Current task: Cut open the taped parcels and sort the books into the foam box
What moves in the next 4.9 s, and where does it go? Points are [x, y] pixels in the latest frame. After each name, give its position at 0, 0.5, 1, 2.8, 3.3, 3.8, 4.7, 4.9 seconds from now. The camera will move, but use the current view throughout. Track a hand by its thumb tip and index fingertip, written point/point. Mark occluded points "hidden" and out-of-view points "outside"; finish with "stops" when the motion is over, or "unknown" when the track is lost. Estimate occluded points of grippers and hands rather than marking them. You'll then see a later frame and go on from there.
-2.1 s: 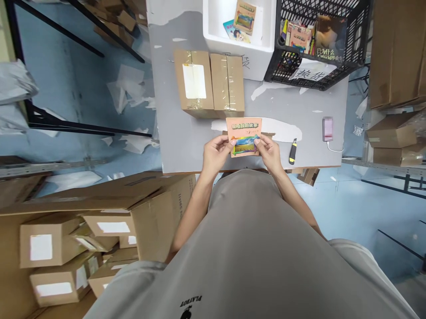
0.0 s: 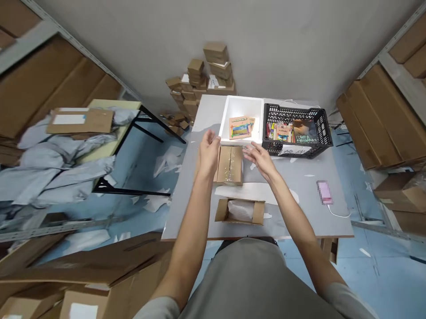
opened cardboard box with wrapping inside: [240, 211] [240, 211] [240, 211] [240, 211] [240, 211] [240, 211] [240, 229] [260, 247]
left hand: [220, 138]/[213, 129] [249, 141]/[246, 148] [252, 139]/[247, 139] [267, 140]/[263, 139] [265, 140]/[261, 138] [258, 147]/[253, 150] [224, 226]/[223, 225] [243, 240]/[242, 237]
right hand: [247, 148]/[248, 141] [296, 143]/[295, 148] [291, 140]/[292, 141] unknown

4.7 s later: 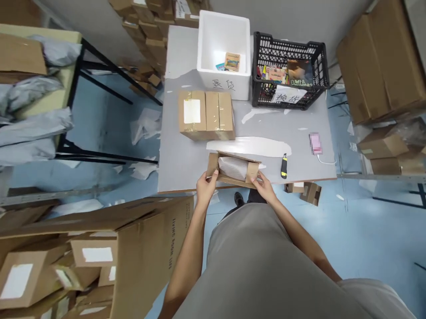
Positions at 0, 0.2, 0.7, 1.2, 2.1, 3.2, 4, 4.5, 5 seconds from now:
opened cardboard box with wrapping inside: [234, 170] [255, 183] [299, 214] [331, 205] [347, 167] hidden hidden hidden hidden
narrow taped cardboard parcel: [220, 113] [220, 113] [220, 113] [220, 113] [220, 113] [220, 113] [220, 113] [221, 117] [228, 124]
left hand: [217, 171]/[216, 172] [238, 182]/[237, 181] [291, 214]/[289, 208] [326, 203]/[326, 201] [329, 188]/[329, 187] [230, 183]/[228, 181] [211, 138]/[205, 134] [213, 133]/[211, 129] [218, 138]/[219, 136]
right hand: [250, 178]/[252, 169] [270, 196]/[275, 185] [315, 229]/[311, 226] [339, 217]/[334, 217] [355, 178]/[353, 178] [258, 175]/[257, 171] [229, 138]/[231, 134] unknown

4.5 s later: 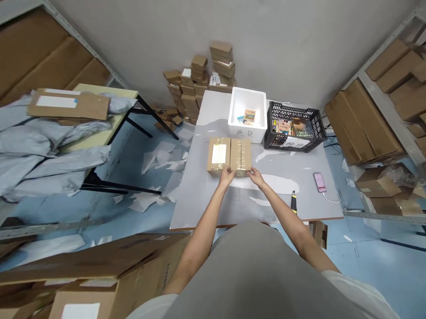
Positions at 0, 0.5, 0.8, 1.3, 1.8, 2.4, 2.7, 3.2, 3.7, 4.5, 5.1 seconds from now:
narrow taped cardboard parcel: [241, 157] [248, 163] [248, 178] [246, 187] [252, 192] [257, 196] [257, 195] [261, 197] [259, 195] [258, 194] [257, 198]
left hand: [235, 170]/[233, 167] [240, 175]/[240, 174] [234, 191]/[235, 186] [227, 204]/[226, 198] [244, 212]/[240, 204] [245, 207]/[241, 201] [251, 212]/[243, 206] [248, 206]/[243, 202] [244, 202]/[242, 198] [236, 205]/[239, 202] unknown

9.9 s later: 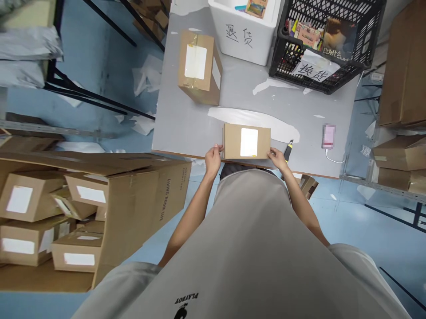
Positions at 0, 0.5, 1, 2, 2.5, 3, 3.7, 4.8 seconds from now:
narrow taped cardboard parcel: [246, 143] [260, 140] [245, 139] [264, 140] [250, 145] [248, 140] [257, 147] [219, 131]
left hand: [217, 142]/[224, 147] [250, 146]/[242, 140] [236, 142]/[231, 136] [244, 140]/[244, 142] [224, 144]/[228, 151] [222, 135]/[222, 135] [258, 149]/[257, 149] [196, 125]/[199, 132]
right hand: [265, 151]/[265, 149] [269, 147]/[270, 140] [255, 147]/[257, 136] [286, 146]/[283, 142] [270, 154]/[267, 155] [270, 143]/[270, 138] [279, 148]/[275, 149] [233, 139]/[241, 132]

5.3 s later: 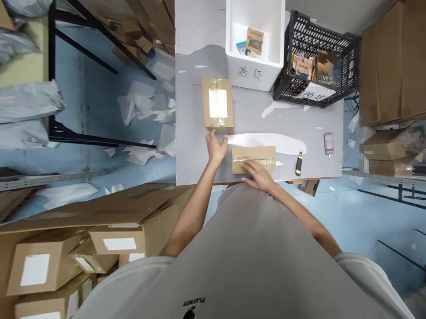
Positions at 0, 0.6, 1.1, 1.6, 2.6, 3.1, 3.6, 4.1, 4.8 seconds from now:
narrow taped cardboard parcel: [254, 159] [253, 160] [253, 159] [252, 158] [259, 157] [270, 157] stops
larger taped parcel with white labels: [218, 105] [217, 96] [256, 106] [264, 110] [259, 102] stops
yellow and black utility knife: [299, 164] [299, 164] [299, 164] [299, 164] [299, 164] [299, 162] [301, 161] [271, 163] [267, 161]
left hand: [225, 137]/[217, 130] [230, 119]/[208, 105] [246, 129]/[241, 104] [251, 127]/[251, 105] [248, 160]/[243, 154] [256, 162]/[246, 153] [259, 165]/[254, 153] [261, 167]/[256, 153] [261, 167]/[258, 153]
right hand: [242, 177]/[241, 166] [232, 188]/[233, 182] [259, 156]/[255, 155] [274, 152]/[269, 151] [279, 158]/[275, 155] [296, 160]/[300, 159] [300, 156]/[300, 155] [266, 162]/[266, 161] [264, 162]/[265, 158]

